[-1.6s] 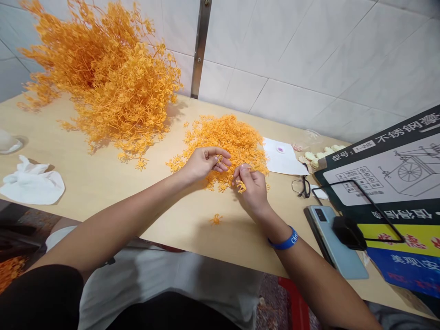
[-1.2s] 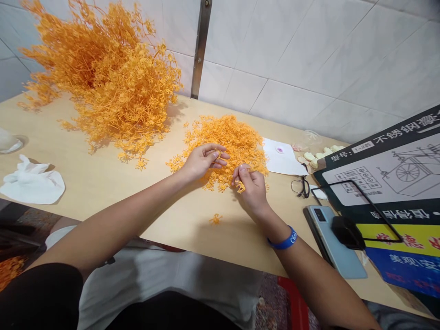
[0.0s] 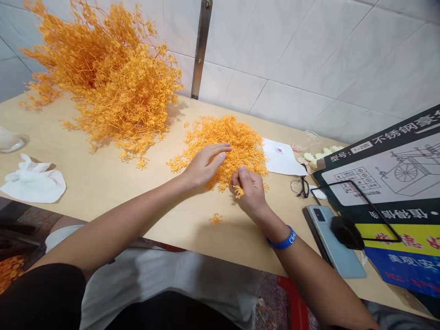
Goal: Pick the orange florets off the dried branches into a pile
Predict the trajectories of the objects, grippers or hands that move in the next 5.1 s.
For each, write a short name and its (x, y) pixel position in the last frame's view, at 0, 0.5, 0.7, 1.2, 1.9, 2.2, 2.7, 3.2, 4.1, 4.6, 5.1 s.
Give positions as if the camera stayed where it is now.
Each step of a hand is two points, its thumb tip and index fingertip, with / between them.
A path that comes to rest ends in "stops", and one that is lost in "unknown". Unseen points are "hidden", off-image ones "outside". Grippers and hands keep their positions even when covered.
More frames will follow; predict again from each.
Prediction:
small orange sprig with a thin stem: (238, 189) (227, 191) (220, 196) (233, 177) (225, 189) (238, 177) hidden hidden hidden hidden hidden
left hand: (224, 155)/(235, 156) (240, 171)/(239, 181) (222, 146)/(229, 155) (244, 185)/(244, 142) (217, 140)/(227, 142) (221, 158)/(225, 142) (215, 157)/(223, 155) (215, 153)/(224, 153) (206, 146)/(214, 145) (206, 146)/(215, 141) (235, 182)/(246, 173)
right hand: (241, 167)/(235, 188) (222, 177)/(236, 196) (216, 188)/(231, 204) (237, 166)/(232, 167) (223, 182)/(222, 193) (224, 174)/(218, 174) unknown

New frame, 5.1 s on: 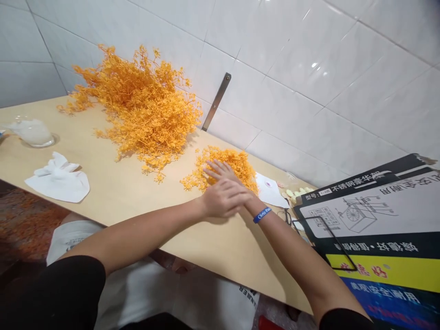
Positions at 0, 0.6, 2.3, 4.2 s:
left hand: (242, 205)/(250, 199) (244, 214)/(255, 208) (230, 188)/(242, 187) (243, 200)/(241, 200)
right hand: (207, 182)/(204, 170) (205, 161)/(199, 161) unknown

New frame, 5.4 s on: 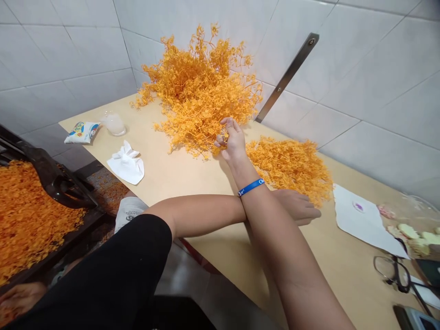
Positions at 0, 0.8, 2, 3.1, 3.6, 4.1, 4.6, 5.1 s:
right hand: (226, 115)/(222, 126) (224, 113)/(219, 128) (225, 115)/(224, 123) (260, 129)/(249, 131) (258, 133)/(252, 126) (261, 128)/(252, 127) (230, 117)/(213, 121) (204, 155)/(205, 144)

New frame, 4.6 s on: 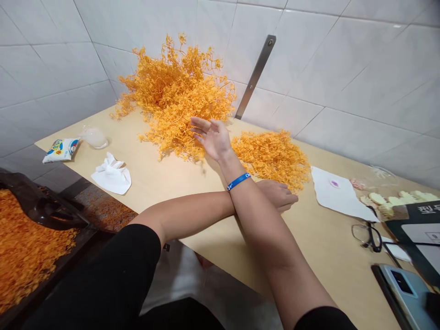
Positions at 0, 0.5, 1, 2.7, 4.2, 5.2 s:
forked dried branch with orange florets: hidden hidden hidden (195, 182) (287, 227) (284, 212)
right hand: (207, 119)/(192, 124) (189, 157)/(189, 146) (199, 137)/(194, 138) (207, 221)/(204, 219) (329, 209)/(310, 206) (298, 204)/(294, 200)

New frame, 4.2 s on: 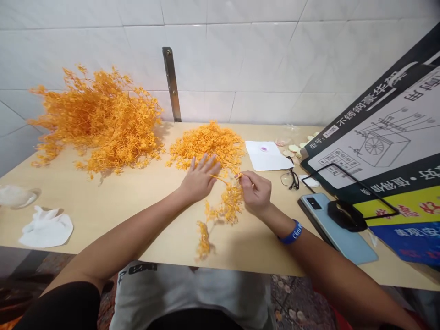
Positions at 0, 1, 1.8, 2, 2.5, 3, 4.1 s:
forked dried branch with orange florets: (223, 204) (221, 192) (226, 196) (225, 197) (227, 200) (230, 191) (231, 193)
left hand: (215, 178)/(220, 166) (222, 184)/(221, 183) (224, 181)/(225, 180) (227, 185)/(232, 188) (214, 165)/(216, 170) (207, 163)/(223, 168) (202, 155)/(207, 151)
right hand: (243, 177)/(234, 179) (225, 181)/(225, 179) (219, 188)/(223, 199) (219, 191)/(230, 202) (224, 191)/(238, 203) (225, 179)/(236, 192) (228, 180)/(241, 194)

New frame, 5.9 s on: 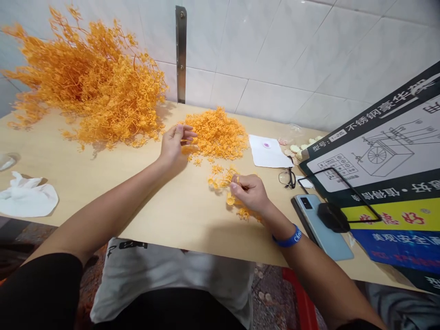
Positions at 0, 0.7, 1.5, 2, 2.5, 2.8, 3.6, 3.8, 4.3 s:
left hand: (191, 128)/(197, 133) (218, 161)/(210, 168) (193, 138)/(194, 151) (207, 152)/(213, 145) (223, 172)/(221, 164) (227, 177)/(221, 171) (223, 173)/(216, 177) (223, 173)/(221, 166) (218, 162)/(217, 165)
right hand: (226, 181)/(246, 193) (230, 170)/(237, 186) (237, 175)/(250, 191) (237, 167)/(239, 182) (232, 170)/(230, 180) (230, 171)/(231, 183) (225, 175)/(223, 174) (227, 174)/(226, 174) (228, 172)/(229, 171)

